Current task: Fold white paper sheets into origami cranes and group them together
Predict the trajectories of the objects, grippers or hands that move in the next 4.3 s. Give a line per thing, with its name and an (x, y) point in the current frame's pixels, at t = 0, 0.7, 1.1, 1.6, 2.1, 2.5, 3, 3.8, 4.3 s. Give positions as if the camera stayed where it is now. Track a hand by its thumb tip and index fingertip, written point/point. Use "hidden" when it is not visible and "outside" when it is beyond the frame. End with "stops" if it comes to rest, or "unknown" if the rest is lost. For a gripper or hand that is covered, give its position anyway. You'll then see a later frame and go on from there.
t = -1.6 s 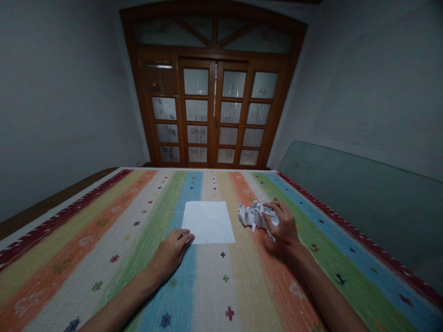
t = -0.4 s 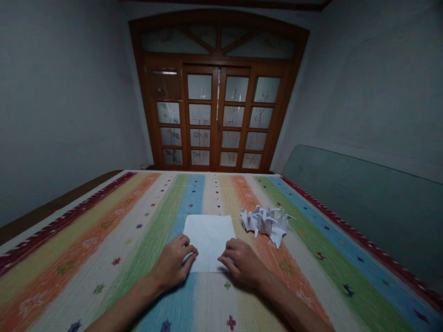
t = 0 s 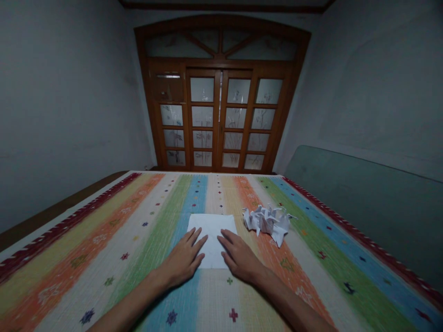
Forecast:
left hand: (201, 255)/(208, 237) (212, 240)/(211, 224) (207, 240)/(203, 224) (207, 240)/(202, 224) (206, 239)/(201, 220) (197, 235)/(194, 217) (198, 235)/(194, 217) (181, 243)/(195, 234) (184, 243)/(196, 238)
right hand: (224, 254)/(218, 239) (214, 240)/(212, 226) (215, 238)/(220, 223) (216, 239)/(221, 224) (217, 236)/(222, 221) (221, 232)/(226, 219) (221, 233)/(226, 218) (239, 237)/(228, 229) (239, 243)/(229, 235)

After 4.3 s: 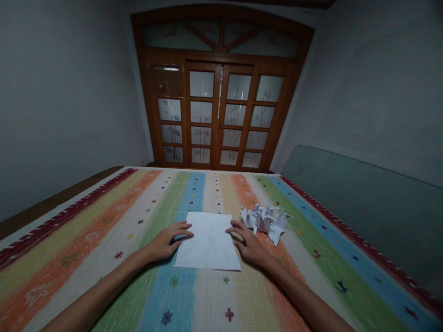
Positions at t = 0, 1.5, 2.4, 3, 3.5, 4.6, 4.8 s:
left hand: (181, 241)/(192, 237) (184, 240)/(191, 242) (184, 236)/(187, 223) (187, 246)/(193, 238) (191, 244)/(196, 243) (197, 235)/(199, 230) (199, 239)/(201, 240)
right hand: (236, 242)/(226, 234) (236, 248)/(224, 242) (230, 243)/(233, 245) (229, 245)/(225, 237) (227, 249)/(221, 242) (226, 253)/(221, 249) (227, 253)/(221, 249)

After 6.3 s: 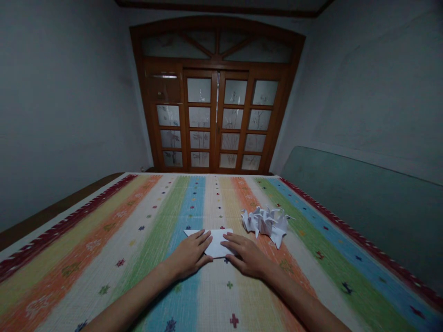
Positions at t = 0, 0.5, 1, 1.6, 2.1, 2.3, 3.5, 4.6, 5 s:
white paper sheet: (215, 243) (214, 240) (219, 242) (215, 244) (211, 258) (209, 261) (216, 259) stops
left hand: (212, 261)/(215, 239) (209, 249)/(209, 250) (206, 241)/(209, 241) (208, 234)/(208, 231) (203, 241)/(207, 242) (200, 244)/(208, 245) (214, 276)/(218, 245) (214, 271)/(219, 258) (207, 252)/(217, 245)
right hand: (228, 257)/(220, 245) (230, 256)/(222, 246) (237, 243)/(229, 241) (241, 229)/(232, 231) (233, 246)/(226, 245) (234, 253)/(219, 251) (221, 272)/(216, 245) (225, 259)/(218, 256) (226, 251)/(227, 231)

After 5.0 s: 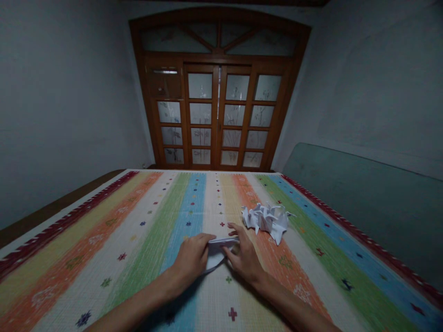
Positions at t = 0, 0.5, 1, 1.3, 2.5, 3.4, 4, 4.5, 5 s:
left hand: (206, 247)/(217, 240) (201, 243)/(211, 239) (200, 260)/(211, 252) (204, 268)/(210, 252) (201, 248)/(204, 243) (201, 246)/(209, 237) (202, 246)/(213, 235) (212, 244)/(216, 235) (211, 241)/(213, 242)
right hand: (226, 247)/(226, 227) (232, 256)/(218, 238) (231, 257)/(216, 251) (229, 261)/(218, 253) (230, 245)/(224, 237) (232, 244)/(225, 238) (227, 245)/(218, 237) stops

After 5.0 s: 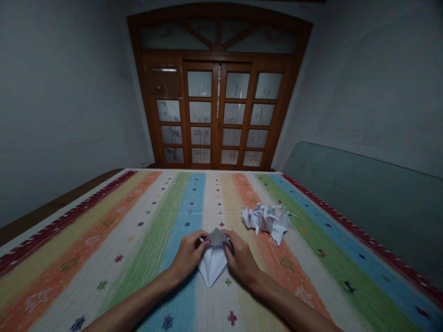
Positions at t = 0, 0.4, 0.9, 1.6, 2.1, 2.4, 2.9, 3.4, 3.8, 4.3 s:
white paper sheet: (214, 257) (214, 257) (216, 260) (210, 261) (211, 262) (210, 267) (211, 270) (212, 271) (211, 272) (208, 272)
left hand: (210, 242)/(212, 242) (209, 242)/(212, 245) (208, 248)/(213, 245) (210, 243)/(208, 233) (209, 248)/(211, 236) (210, 251)/(212, 244) (213, 249)/(214, 253) (218, 246)/(217, 253) (218, 242)/(218, 251) (215, 239)/(215, 247)
right hand: (226, 245)/(217, 236) (227, 247)/(218, 233) (228, 247)/(220, 232) (220, 251)/(216, 235) (222, 251)/(216, 242) (217, 254)/(219, 259) (217, 253)/(219, 258) (217, 253)/(220, 258) (216, 253)/(220, 258) (212, 263)/(219, 260)

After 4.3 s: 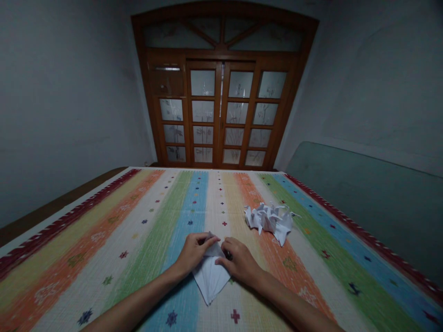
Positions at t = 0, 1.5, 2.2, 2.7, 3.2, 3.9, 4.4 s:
white paper sheet: (211, 270) (215, 265) (216, 265) (216, 266) (213, 253) stops
left hand: (218, 238)/(218, 246) (207, 276)/(221, 255) (211, 292)/(220, 250) (212, 295)/(222, 252) (211, 277)/(214, 241) (209, 272)/(216, 253) (208, 267)/(215, 265)
right hand: (215, 261)/(222, 259) (229, 259)/(219, 261) (226, 269)/(220, 267) (226, 285)/(218, 282) (220, 295)/(214, 276) (219, 282)/(217, 271) (217, 287)/(216, 270)

